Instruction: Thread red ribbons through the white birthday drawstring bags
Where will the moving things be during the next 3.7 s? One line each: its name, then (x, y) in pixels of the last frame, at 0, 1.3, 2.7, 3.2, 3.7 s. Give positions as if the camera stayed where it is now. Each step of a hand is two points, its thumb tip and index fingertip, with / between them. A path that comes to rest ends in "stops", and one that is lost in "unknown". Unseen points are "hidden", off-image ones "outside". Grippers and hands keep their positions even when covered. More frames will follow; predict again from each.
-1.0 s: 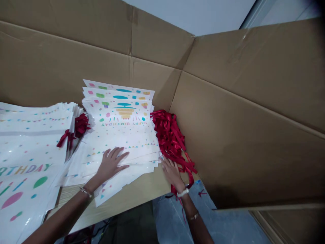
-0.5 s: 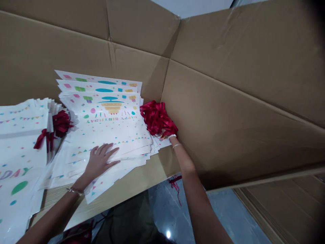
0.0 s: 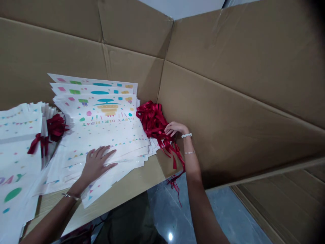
stack of white birthday bags without ribbons: (101, 133) (104, 136) (104, 139) (106, 138) (106, 133)
left hand: (116, 162)/(115, 151) (109, 182)/(112, 156) (70, 178)/(97, 165) (73, 163)/(94, 153) (74, 143)/(82, 137)

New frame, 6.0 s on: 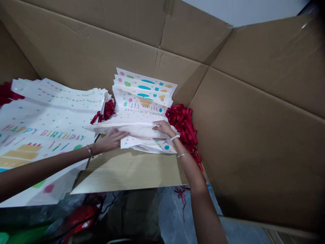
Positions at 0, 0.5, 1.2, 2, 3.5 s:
left hand: (121, 142)/(125, 142) (118, 136)/(120, 137) (120, 149)/(123, 138) (124, 140)/(126, 135) (106, 131)/(107, 129)

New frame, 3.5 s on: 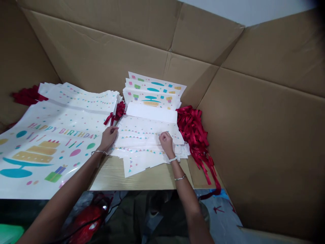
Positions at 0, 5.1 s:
stack of white birthday bags with red ribbons: (62, 132) (55, 132)
left hand: (117, 130)/(118, 129) (84, 147)/(80, 147)
right hand: (161, 135)/(162, 140) (111, 157)/(111, 148)

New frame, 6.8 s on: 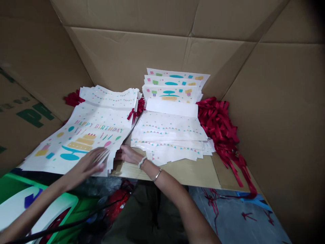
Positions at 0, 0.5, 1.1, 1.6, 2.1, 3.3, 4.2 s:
stack of white birthday bags with red ribbons: (94, 129) (93, 129) (97, 123) (99, 121) stops
left hand: (103, 163)/(107, 147) (89, 172)/(95, 154) (90, 157)/(96, 145) (95, 158)/(99, 145) (97, 149)/(101, 141) (88, 146)/(93, 144) (90, 147)/(93, 144)
right hand: (115, 149)/(110, 150) (116, 148)/(113, 153) (117, 145)/(111, 151) (110, 149)/(107, 149) (108, 144)/(104, 148) (113, 137)/(109, 144) (146, 132)/(145, 127)

